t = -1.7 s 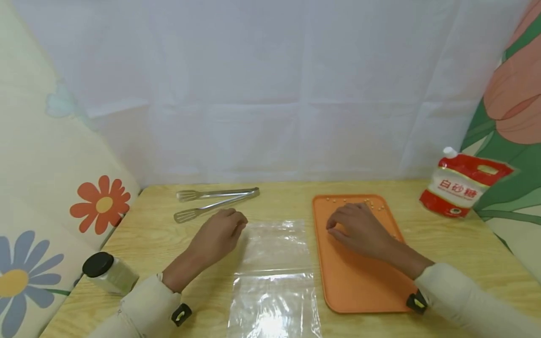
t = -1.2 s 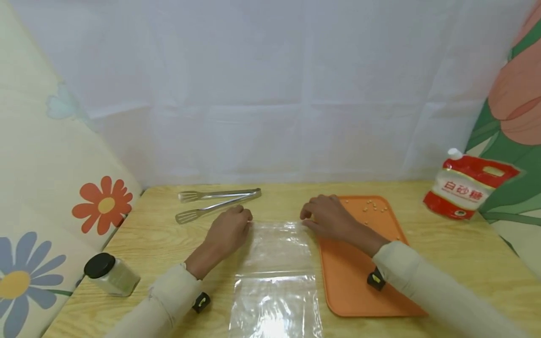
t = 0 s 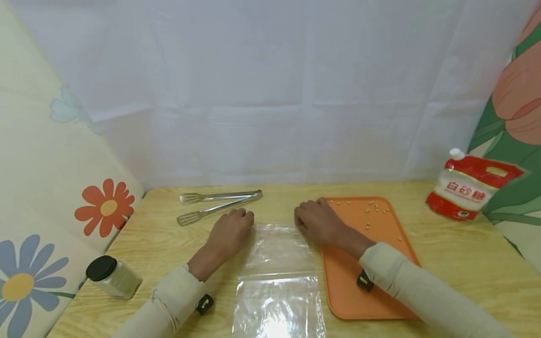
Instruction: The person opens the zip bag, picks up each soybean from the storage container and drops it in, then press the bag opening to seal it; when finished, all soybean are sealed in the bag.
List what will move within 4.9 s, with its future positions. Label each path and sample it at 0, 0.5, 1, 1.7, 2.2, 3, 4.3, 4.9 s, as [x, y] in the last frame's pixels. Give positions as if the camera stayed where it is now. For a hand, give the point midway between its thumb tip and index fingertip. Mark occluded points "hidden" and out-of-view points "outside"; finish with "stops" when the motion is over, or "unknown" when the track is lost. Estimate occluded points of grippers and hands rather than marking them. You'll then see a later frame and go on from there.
clear plastic zip bag: [278, 282] [279, 282] [280, 284] [283, 289] stops
left hand: [230, 224] [242, 224] [263, 226] [265, 233] [265, 229] [259, 244] [238, 226] [247, 244]
right hand: [281, 223] [282, 220] [280, 227] [275, 236] [277, 251] [268, 243] [270, 253] [273, 247]

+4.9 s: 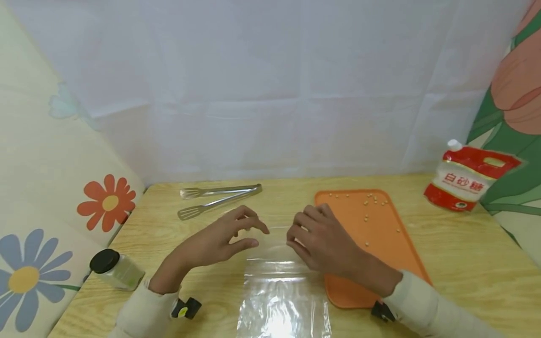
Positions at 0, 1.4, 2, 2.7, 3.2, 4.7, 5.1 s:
small yellow soybean: [367, 244] [367, 244] [365, 244] [363, 242] [335, 213] hidden hidden
left hand: [246, 237] [235, 223] stops
right hand: [272, 240] [338, 225] [344, 242] [343, 237] [318, 213] [364, 204] [375, 225]

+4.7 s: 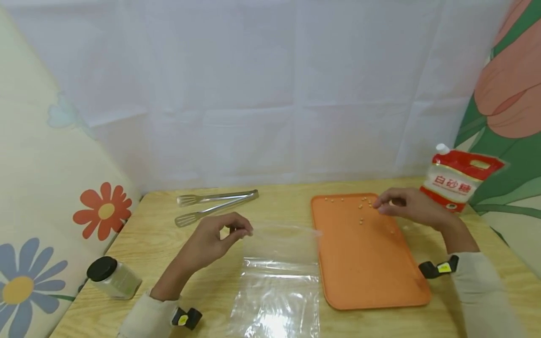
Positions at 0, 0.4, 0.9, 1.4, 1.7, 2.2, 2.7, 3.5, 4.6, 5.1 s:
small yellow soybean: [392, 232] [392, 232] [391, 232] [390, 232] [389, 232] [389, 229] [381, 224] [357, 213] hidden hidden
right hand: [358, 206] [369, 227] [371, 230] [369, 230] [368, 228] [368, 228] [362, 227] [337, 214] [303, 212] [342, 204]

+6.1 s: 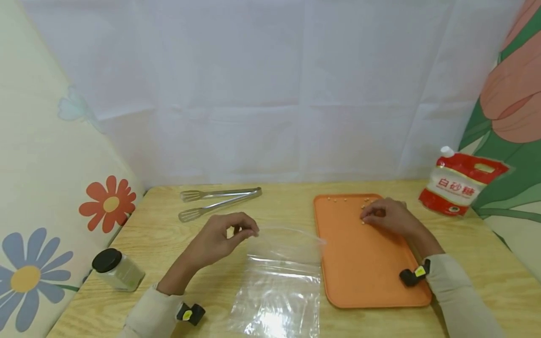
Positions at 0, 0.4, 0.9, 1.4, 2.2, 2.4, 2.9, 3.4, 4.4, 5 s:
small yellow soybean: [363, 219] [360, 216] [321, 221] hidden hidden hidden hidden hidden hidden hidden
small yellow soybean: [363, 223] [363, 223] [363, 223] [363, 223] [363, 223] [363, 223] [363, 223] [361, 220] [311, 237] hidden
right hand: [342, 217] [340, 214] [305, 219] [293, 230] [341, 208] [343, 214] [342, 220] [340, 217] [296, 235] [310, 215]

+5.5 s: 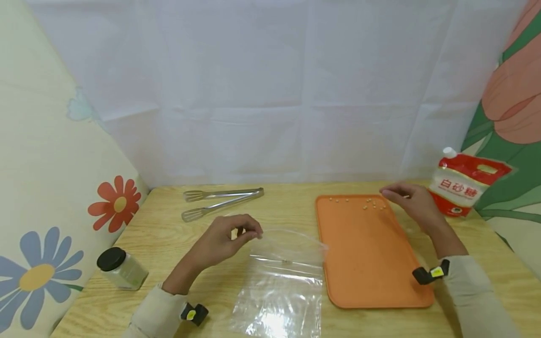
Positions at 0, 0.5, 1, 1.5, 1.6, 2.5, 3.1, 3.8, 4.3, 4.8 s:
small yellow soybean: [380, 208] [380, 208] [379, 209] [380, 209] [380, 208] [312, 230] hidden hidden hidden hidden
right hand: [362, 191] [363, 202] [360, 206] [361, 207] [361, 206] [296, 227] [300, 220] [362, 198] [359, 201] [361, 204]

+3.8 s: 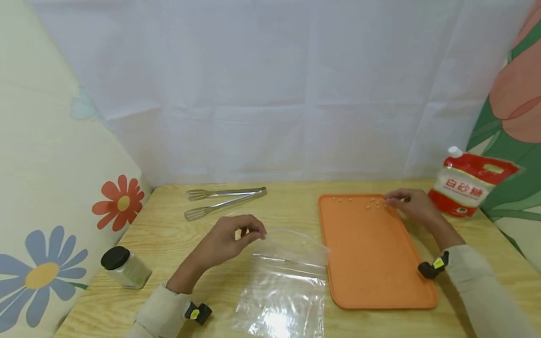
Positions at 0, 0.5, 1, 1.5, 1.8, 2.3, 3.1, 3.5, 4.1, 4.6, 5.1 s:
small yellow soybean: [386, 206] [383, 205] [384, 205] [379, 199] [352, 196] [308, 233] hidden hidden hidden hidden hidden
right hand: [365, 198] [362, 201] [364, 203] [358, 198] [332, 197] [294, 229] [331, 188] [356, 193] [358, 203] [357, 205] [351, 201]

